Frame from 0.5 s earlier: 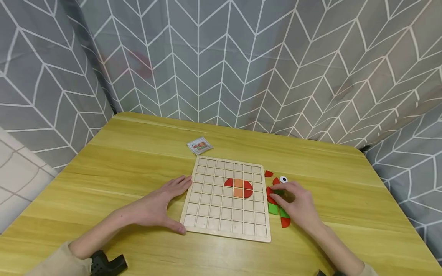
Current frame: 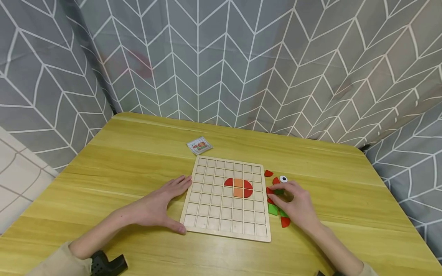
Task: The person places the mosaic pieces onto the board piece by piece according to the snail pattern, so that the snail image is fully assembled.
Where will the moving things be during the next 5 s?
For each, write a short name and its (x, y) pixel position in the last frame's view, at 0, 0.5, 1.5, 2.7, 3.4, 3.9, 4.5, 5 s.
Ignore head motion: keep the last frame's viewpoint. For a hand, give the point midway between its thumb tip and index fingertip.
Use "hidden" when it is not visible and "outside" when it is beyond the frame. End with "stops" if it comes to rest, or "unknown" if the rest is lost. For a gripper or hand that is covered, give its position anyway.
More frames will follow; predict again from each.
red quarter-circle tile: (269, 191) (269, 191) (254, 190) (229, 190) stops
right hand: (270, 196) (271, 195) (254, 194) (227, 194) (227, 193) (230, 192) (278, 190) (276, 186)

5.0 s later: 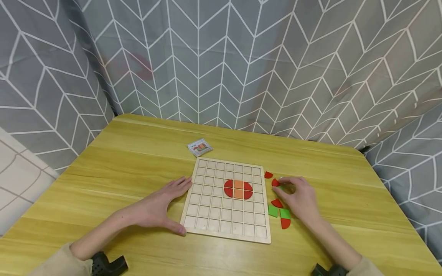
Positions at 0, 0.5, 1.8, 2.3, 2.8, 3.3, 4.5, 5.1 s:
red quarter-circle tile: (276, 183) (272, 184) (271, 188) (271, 187) (269, 191) (258, 200) (248, 205) (248, 207)
right hand: (276, 187) (276, 185) (272, 192) (272, 191) (268, 195) (256, 205) (245, 209) (254, 209)

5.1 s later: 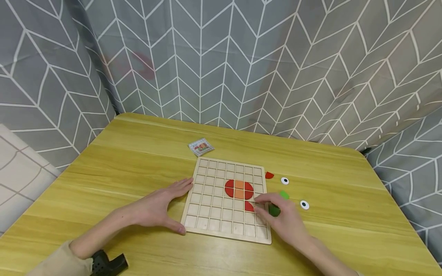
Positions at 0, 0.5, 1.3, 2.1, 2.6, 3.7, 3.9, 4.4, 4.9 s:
green square tile: (284, 195) (284, 195) (284, 195) (283, 194) (282, 192) (249, 198) (246, 199) (240, 201) (239, 203)
right hand: (255, 209) (280, 199) (286, 198) (288, 198) (286, 196) (252, 203) (248, 204) (242, 205) (241, 208)

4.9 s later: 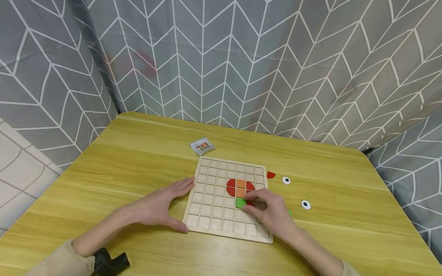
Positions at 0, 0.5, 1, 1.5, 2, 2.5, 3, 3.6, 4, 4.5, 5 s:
green square tile: (289, 213) (289, 213) (289, 213) (289, 213) (289, 213) (289, 213) (287, 213) (286, 212) (286, 211) (284, 210) (268, 205)
right hand: (242, 207) (242, 207) (242, 207) (242, 207) (268, 201) (289, 214) (290, 217) (290, 216) (290, 215) (289, 213) (270, 209)

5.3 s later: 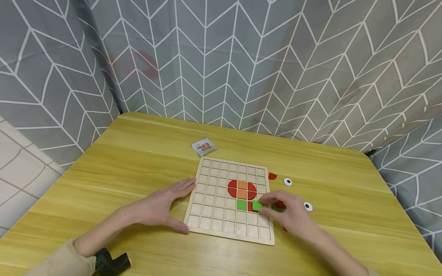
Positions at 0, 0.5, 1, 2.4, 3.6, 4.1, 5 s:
green square tile: (257, 205) (244, 205) (235, 204) (231, 203) stops
right hand: (259, 210) (246, 208) (237, 208) (231, 206) (280, 204) (283, 207) (283, 208)

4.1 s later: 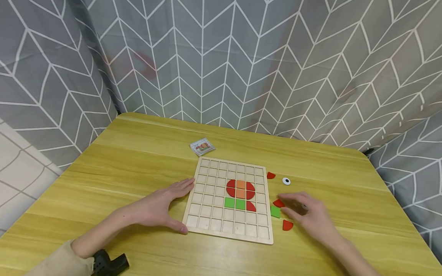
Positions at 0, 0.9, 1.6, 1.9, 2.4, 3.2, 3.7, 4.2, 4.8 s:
red quarter-circle tile: (278, 203) (278, 204) (277, 201) (263, 203) (250, 204) (230, 202) (220, 200) stops
right hand: (281, 206) (282, 207) (280, 205) (266, 207) (251, 208) (230, 206) (219, 204) (217, 204) (234, 202)

